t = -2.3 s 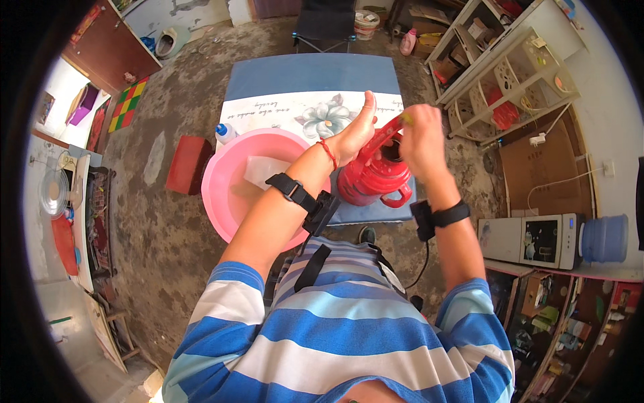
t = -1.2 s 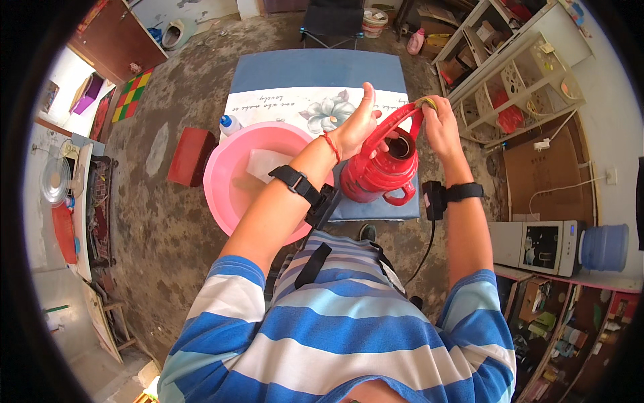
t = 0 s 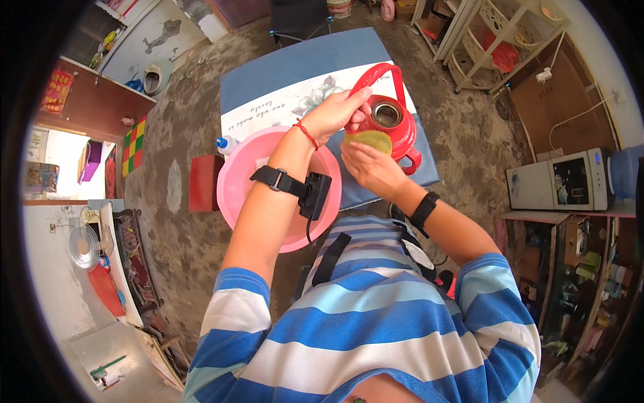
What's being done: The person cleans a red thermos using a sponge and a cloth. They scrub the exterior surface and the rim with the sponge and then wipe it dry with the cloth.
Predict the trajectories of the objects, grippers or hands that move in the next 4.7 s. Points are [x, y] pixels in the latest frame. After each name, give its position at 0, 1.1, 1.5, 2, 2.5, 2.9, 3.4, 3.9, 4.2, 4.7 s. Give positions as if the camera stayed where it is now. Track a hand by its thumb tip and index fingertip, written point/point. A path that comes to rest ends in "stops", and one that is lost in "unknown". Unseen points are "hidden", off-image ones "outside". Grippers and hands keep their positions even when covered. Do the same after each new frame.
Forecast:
red thermos: [385, 129] [374, 137] [367, 136] stops
round yellow and grey sponge: [369, 142] [431, 156] [404, 142] [401, 118] [402, 118] [435, 133] [418, 113] [418, 136] [437, 148] [404, 118]
left hand: [368, 89]/[366, 114] [329, 94]/[317, 99] [345, 109]/[340, 115] [351, 114]/[343, 115] [349, 115]/[342, 117] [346, 115]/[341, 118] [354, 117]/[341, 118] stops
right hand: [357, 175]/[346, 157] [430, 170]/[427, 148] [399, 157]/[406, 135] [398, 137]/[403, 118] [397, 139]/[402, 121] [445, 134]/[446, 129] [411, 124]/[428, 112] [406, 138]/[423, 131] [427, 150]/[440, 145] [405, 140]/[407, 118]

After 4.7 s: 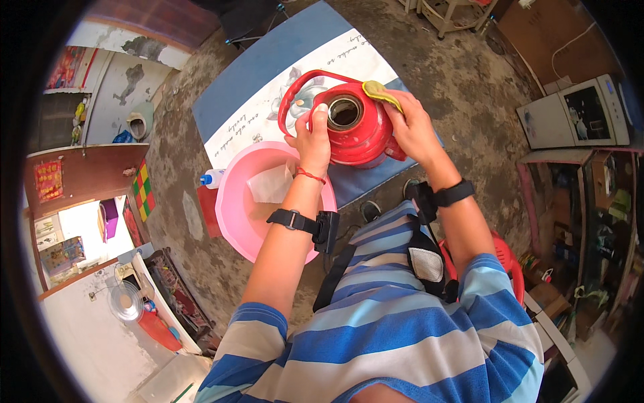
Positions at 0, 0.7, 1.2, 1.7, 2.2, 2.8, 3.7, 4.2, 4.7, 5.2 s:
round yellow and grey sponge: [380, 95] [397, 140] [405, 142] [402, 141] [403, 141] [410, 132] [402, 146] [404, 143] [403, 135] [400, 143]
left hand: [321, 108]/[315, 110] [328, 107]/[317, 109] [333, 106]/[315, 111] stops
right hand: [390, 119]/[384, 95] [399, 156]/[403, 136] [399, 148]/[404, 136] [396, 139]/[407, 133] [399, 139]/[406, 137] [411, 126]/[413, 129] [398, 140]/[405, 140] [400, 141]/[403, 139] [394, 138]/[403, 133] [394, 143]/[403, 140]

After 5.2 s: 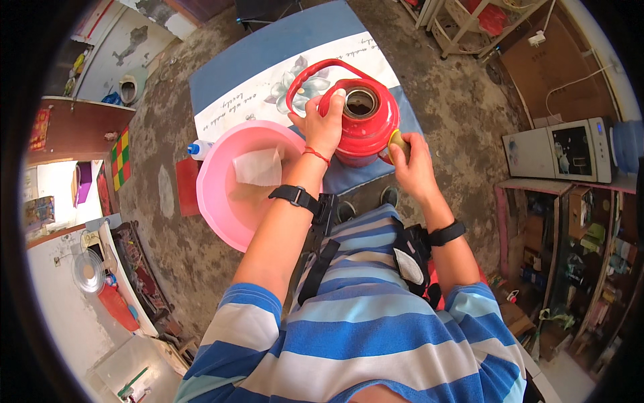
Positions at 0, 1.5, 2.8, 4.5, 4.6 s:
red thermos: [362, 121] [346, 131] [357, 129] [363, 119] [363, 119]
round yellow and grey sponge: [399, 144] [384, 109] [344, 87] [340, 174] [340, 175]
left hand: [342, 93]/[324, 97] [323, 109]/[317, 106] [332, 121]/[315, 110] [290, 173]/[288, 162] [291, 173]/[288, 162]
right hand: [394, 142]/[401, 141] [388, 125]/[383, 109] [359, 94]/[353, 86] [334, 166]/[332, 156] [332, 167]/[330, 157]

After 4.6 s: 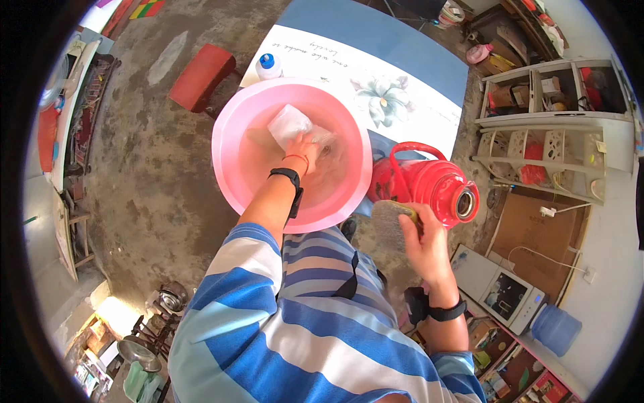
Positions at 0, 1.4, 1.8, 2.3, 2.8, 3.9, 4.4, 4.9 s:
round yellow and grey sponge: [392, 223] [320, 171] stops
white cloth: [294, 126] [282, 133] [277, 135] [346, 143] [472, 193] [492, 187] [462, 173] [469, 176]
left hand: [311, 155]/[316, 144] [285, 123]/[297, 133] [284, 131]/[287, 141] [311, 127]/[352, 149] [435, 221]/[443, 157] [431, 217]/[443, 161] stops
right hand: [398, 217]/[401, 207] [329, 172]/[323, 156] [314, 186]/[312, 170] [358, 160]/[356, 136] [464, 190]/[471, 181] [491, 182]/[492, 176] [457, 173]/[450, 160] [461, 169]/[463, 167]

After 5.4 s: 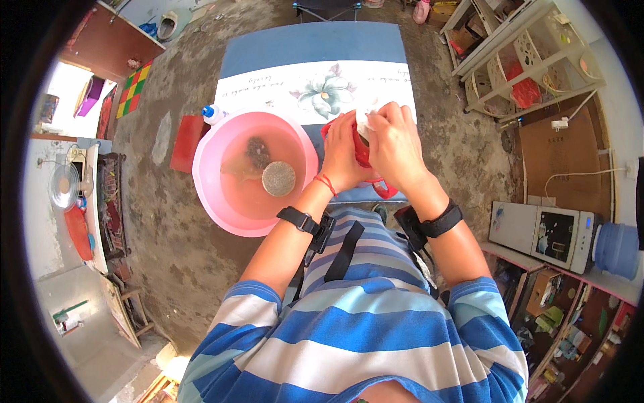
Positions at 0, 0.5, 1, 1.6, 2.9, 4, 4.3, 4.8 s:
white cloth: [364, 122] [360, 132] [357, 131] [414, 99] [391, 122] [383, 123] [389, 118] [461, 89]
left hand: [384, 170]/[357, 112] [377, 170]/[358, 113] [377, 170]/[358, 115] [379, 177]/[357, 115] [389, 172]/[365, 115] [356, 176]/[318, 153] [278, 271]/[267, 272] [271, 286]/[255, 300]
right hand: [373, 133]/[369, 123] [374, 154]/[370, 145] [367, 147]/[361, 135] [425, 116]/[410, 104] [408, 140]/[406, 136] [394, 131]/[389, 127] [404, 124]/[394, 119] [462, 82]/[465, 72]

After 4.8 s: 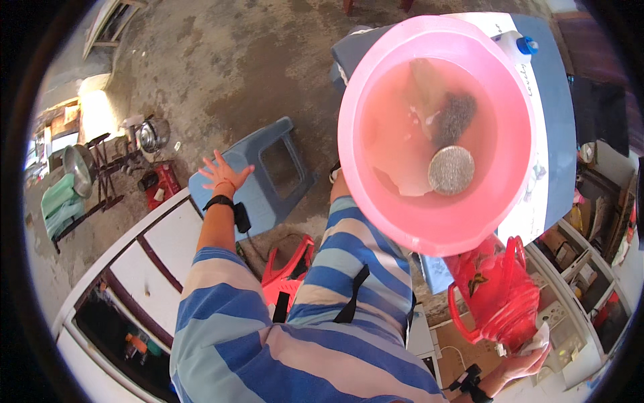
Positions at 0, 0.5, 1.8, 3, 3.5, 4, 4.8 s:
red thermos: [495, 292] [495, 292] [495, 292] [495, 292] [495, 292] [501, 269] [501, 263]
white cloth: [538, 340] [544, 355] [543, 307] hidden [477, 345] [479, 318] [482, 303]
blue plastic stool: [254, 181] [252, 182] [294, 230] hidden hidden hidden hidden
red plastic chair: [285, 277] [285, 277] [272, 311] [319, 299] stops
left hand: [252, 166]/[219, 154] [284, 217]/[278, 199] [312, 369]/[311, 362] [65, 89]/[56, 97] [275, 90]/[282, 72] [367, 116]/[381, 106] [349, 100]/[346, 37]
right hand: [544, 348]/[548, 336] [551, 360]/[556, 347] [546, 314]/[548, 301] unknown

